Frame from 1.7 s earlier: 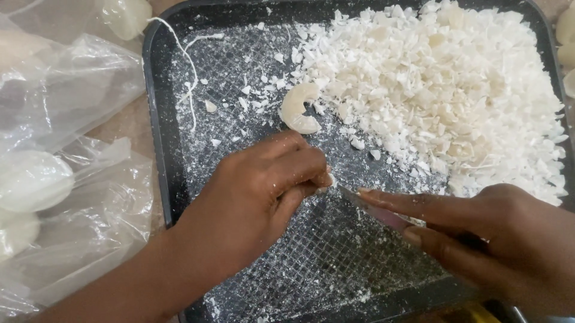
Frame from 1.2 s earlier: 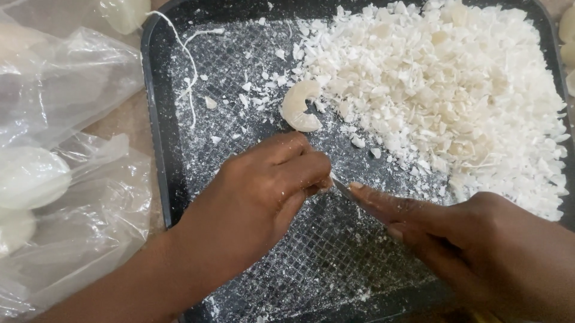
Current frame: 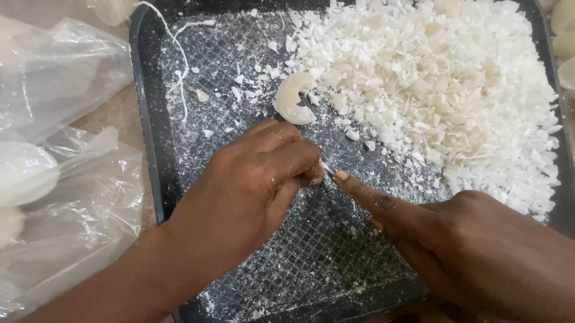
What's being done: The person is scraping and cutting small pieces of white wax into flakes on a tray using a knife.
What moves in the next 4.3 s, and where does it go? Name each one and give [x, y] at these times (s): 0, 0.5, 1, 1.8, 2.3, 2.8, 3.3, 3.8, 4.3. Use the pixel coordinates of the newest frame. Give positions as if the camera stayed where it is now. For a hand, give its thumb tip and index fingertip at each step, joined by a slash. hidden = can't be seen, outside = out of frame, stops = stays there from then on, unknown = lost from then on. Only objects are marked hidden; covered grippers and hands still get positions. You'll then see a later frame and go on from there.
small knife: [331, 174] [326, 172] [380, 158] [376, 210] [382, 211] [383, 215] [367, 208] [346, 201] [387, 176]
small white wax piece: [321, 170] [321, 168] [315, 176] [330, 184] stops
left hand: [301, 180]/[314, 174] [308, 181]/[315, 177] [313, 188]/[317, 174] [323, 202]/[320, 192] [324, 199]/[333, 187] [329, 201]/[330, 179] [330, 197]/[324, 188] [322, 195]/[325, 185] [329, 195]/[329, 183]
right hand: [384, 266]/[350, 193] [378, 243]/[342, 189] [403, 204]/[381, 148] [404, 236]/[373, 200] [417, 240]/[379, 200] [423, 243]/[382, 206] [405, 250]/[371, 207] [399, 252]/[356, 210] [423, 226]/[397, 175]

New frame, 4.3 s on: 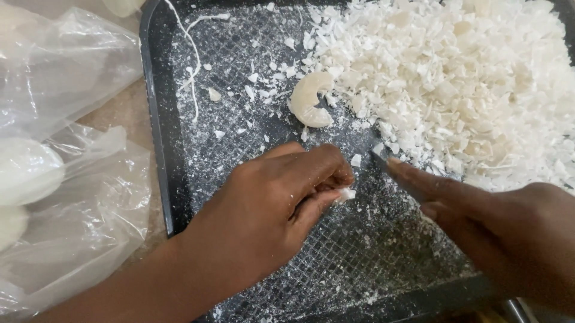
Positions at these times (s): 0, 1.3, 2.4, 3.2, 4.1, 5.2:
small knife: [400, 179] [353, 202] [388, 216] hidden [374, 206] [362, 208]
left hand: [343, 201]/[343, 188] [327, 201]/[338, 196] [340, 207]/[337, 199] [339, 205]/[338, 193] [342, 214]/[355, 194] [340, 211]/[357, 193]
right hand: [435, 232]/[410, 179] [411, 284]/[365, 222] [437, 260]/[395, 210] [400, 265]/[368, 209] [443, 306]/[398, 208] [420, 295]/[387, 216]

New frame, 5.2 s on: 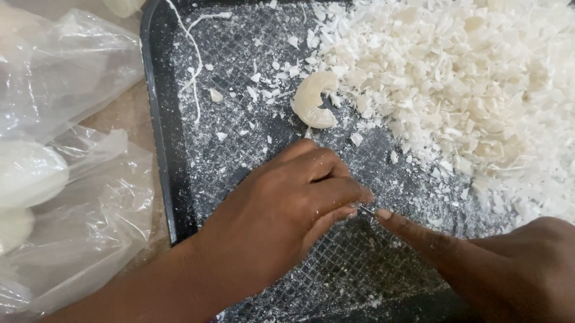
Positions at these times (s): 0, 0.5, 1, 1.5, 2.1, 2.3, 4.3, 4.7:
small knife: [369, 213] [374, 212] [366, 208] [380, 217] [361, 210] [358, 211] hidden [375, 210]
left hand: [349, 217]/[366, 199] [356, 221]/[359, 200] [348, 220]/[354, 203] [353, 222]/[354, 204] [347, 221]/[348, 204] [345, 221]/[346, 204] [353, 221]/[363, 199] [356, 226]/[364, 207]
right hand: [428, 302]/[395, 221] [432, 301]/[398, 213] [430, 310]/[387, 219] [457, 317]/[410, 220] [423, 313]/[384, 222] [411, 313]/[383, 222] unknown

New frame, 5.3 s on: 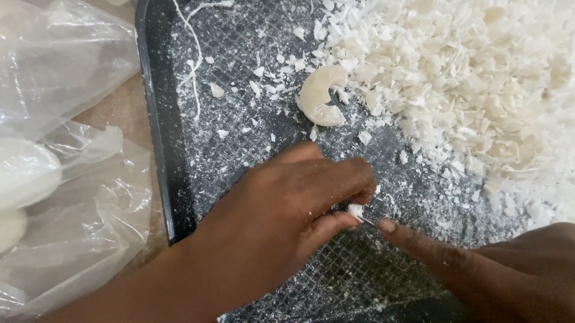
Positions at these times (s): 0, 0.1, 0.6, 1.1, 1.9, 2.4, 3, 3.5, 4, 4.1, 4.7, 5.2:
small knife: [370, 223] [368, 220] [360, 215] [362, 200] [353, 188] [345, 179] [378, 149] [362, 179] [360, 185] [363, 186] [361, 182] [349, 182]
small white wax piece: [356, 211] [356, 211] [350, 211] [350, 216] [352, 180] hidden hidden hidden hidden hidden hidden hidden
crescent-shaped wax chunk: [315, 95] [315, 95] [315, 95] [315, 95] [315, 95] [328, 145] [346, 166] [348, 175] [350, 181] [349, 182] [347, 179] [340, 182]
left hand: [359, 230]/[365, 203] [359, 231]/[366, 198] [356, 227]/[359, 204] [359, 228]/[371, 196] [327, 149]/[353, 88] [346, 181]/[359, 118] [359, 190]/[394, 141] [363, 200]/[401, 151] [361, 201]/[403, 159] [361, 200]/[404, 160] [361, 205]/[404, 162] [349, 209]/[395, 165]
right hand: [440, 312]/[404, 233] [436, 313]/[398, 225] [416, 313]/[383, 226] [419, 309]/[395, 206] [395, 289]/[362, 202] [407, 273]/[371, 190] [414, 233]/[390, 168] [410, 290]/[378, 192] [402, 307]/[370, 197] [404, 313]/[372, 197] outside/[375, 203] [402, 249]/[361, 196]

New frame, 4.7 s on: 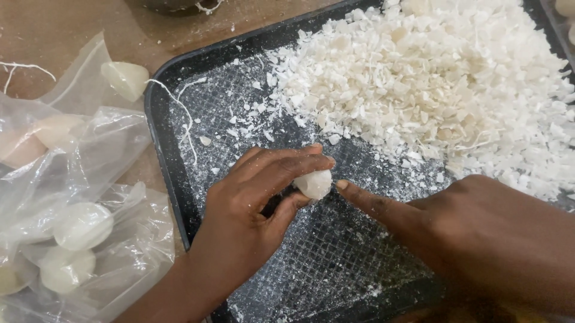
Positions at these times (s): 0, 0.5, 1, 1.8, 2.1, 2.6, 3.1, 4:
small knife: [334, 182] [331, 184] [377, 196] [373, 179] [351, 172] [342, 164] [333, 182] [326, 190]
crescent-shaped wax chunk: [314, 183] [310, 187] [317, 189] [307, 185] [304, 180] [304, 196] [294, 185] [305, 188]
left hand: [315, 203]/[328, 160] [306, 208]/[322, 164] [312, 206]/[328, 165] [318, 203]/[316, 157] [313, 188]/[307, 157] [336, 226]/[316, 163] [322, 203]/[313, 163] [305, 201]/[312, 164]
right hand: [402, 311]/[357, 198] [393, 236]/[348, 194] [392, 222]/[360, 179] [392, 212]/[348, 152] [387, 213]/[351, 157] [391, 214]/[350, 160] [387, 220]/[337, 185] [389, 233]/[342, 198]

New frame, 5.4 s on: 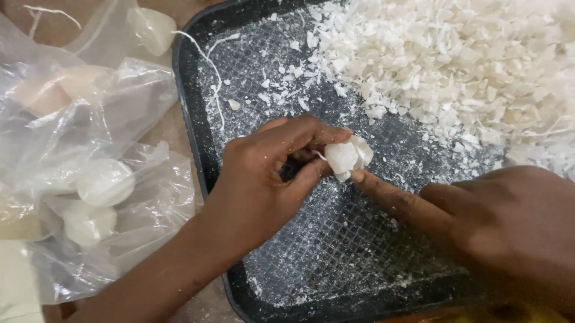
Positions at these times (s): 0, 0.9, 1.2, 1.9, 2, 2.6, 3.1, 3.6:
small knife: hidden [371, 175] [378, 169] [379, 163] [380, 165] [385, 170] [378, 175] [377, 165]
crescent-shaped wax chunk: [346, 156] [293, 152] hidden hidden hidden hidden hidden hidden
translucent wax fragment: hidden [314, 187] [318, 186] [333, 173] [334, 173] [335, 166] [348, 162] [347, 152]
left hand: [332, 168]/[348, 134] [294, 167]/[315, 150] [315, 192]/[320, 171] [336, 190]/[321, 170] [334, 189]/[323, 167] [333, 182]/[327, 163] [341, 176]/[335, 160] [344, 170]/[333, 161]
right hand: [439, 238]/[376, 187] [453, 259]/[398, 178] [456, 238]/[403, 178] [442, 232]/[402, 167] [444, 221]/[402, 171] [435, 257]/[411, 186] [434, 266]/[411, 199] [426, 282]/[404, 185]

